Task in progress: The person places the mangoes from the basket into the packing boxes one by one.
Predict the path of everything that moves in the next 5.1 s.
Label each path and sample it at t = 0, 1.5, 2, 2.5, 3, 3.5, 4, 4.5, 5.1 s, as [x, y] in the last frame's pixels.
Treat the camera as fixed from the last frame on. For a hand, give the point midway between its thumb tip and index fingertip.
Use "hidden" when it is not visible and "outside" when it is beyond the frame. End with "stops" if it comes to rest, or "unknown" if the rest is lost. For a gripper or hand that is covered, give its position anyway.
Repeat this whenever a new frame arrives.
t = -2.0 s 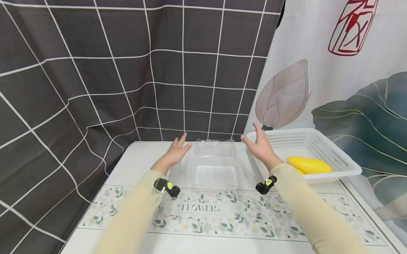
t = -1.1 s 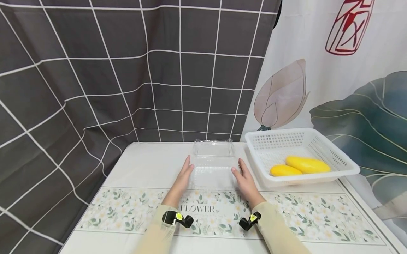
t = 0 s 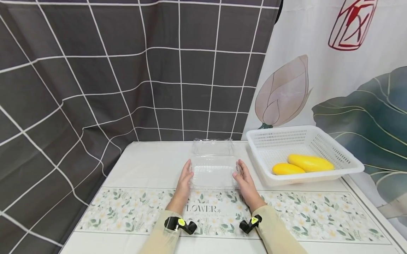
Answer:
small yellow mango: [287, 169] [287, 169] [282, 169] [281, 168] [279, 159] [266, 148] [241, 150] [219, 161] [206, 172]
right hand: [240, 167] [278, 149] [281, 170] [283, 170] [279, 159] [267, 146] [242, 149] [219, 160] [206, 170]

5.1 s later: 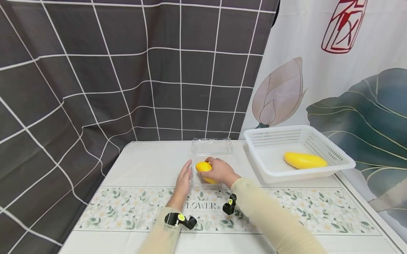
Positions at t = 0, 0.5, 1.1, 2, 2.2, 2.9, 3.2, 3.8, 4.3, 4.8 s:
large yellow mango: [306, 161] [306, 161] [306, 161] [306, 161] [306, 161] [304, 160] [300, 158] [298, 157] [297, 155] [290, 150]
right hand: [206, 168] [202, 172] [201, 172] [264, 136] [277, 140] [304, 158] [304, 161] [303, 160] [298, 156] [289, 148]

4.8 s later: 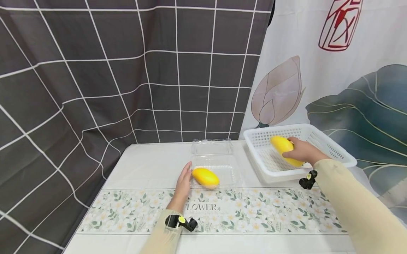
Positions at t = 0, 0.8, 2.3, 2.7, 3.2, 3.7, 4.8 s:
large yellow mango: [286, 150] [262, 141] [219, 164] [217, 165] [217, 167] [217, 168] [221, 170]
right hand: [288, 148] [269, 139] [224, 159] [222, 160] [222, 162] [225, 161] [239, 152]

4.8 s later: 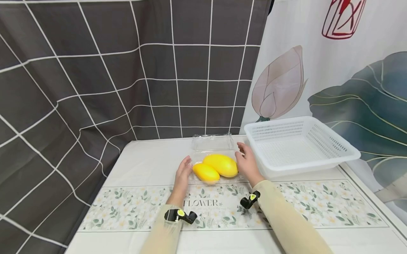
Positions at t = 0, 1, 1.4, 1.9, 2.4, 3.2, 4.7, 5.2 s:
left hand: [191, 161] [195, 153] [194, 153] [193, 153] [193, 152] [192, 151] [190, 143] [187, 141]
right hand: [240, 147] [239, 149] [239, 148] [239, 149] [239, 147] [239, 148] [240, 138] [241, 135]

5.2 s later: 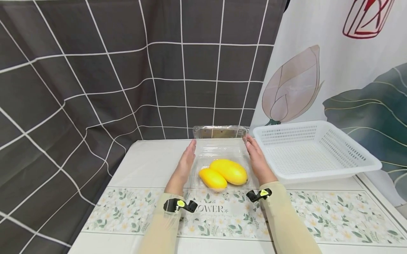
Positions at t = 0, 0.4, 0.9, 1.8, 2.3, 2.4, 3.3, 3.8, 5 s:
left hand: [194, 144] [194, 143] [195, 146] [196, 146] [196, 144] [195, 144] [201, 152] [202, 159] [200, 164]
right hand: [250, 139] [252, 138] [251, 142] [249, 143] [247, 143] [247, 143] [245, 149] [245, 155] [248, 161]

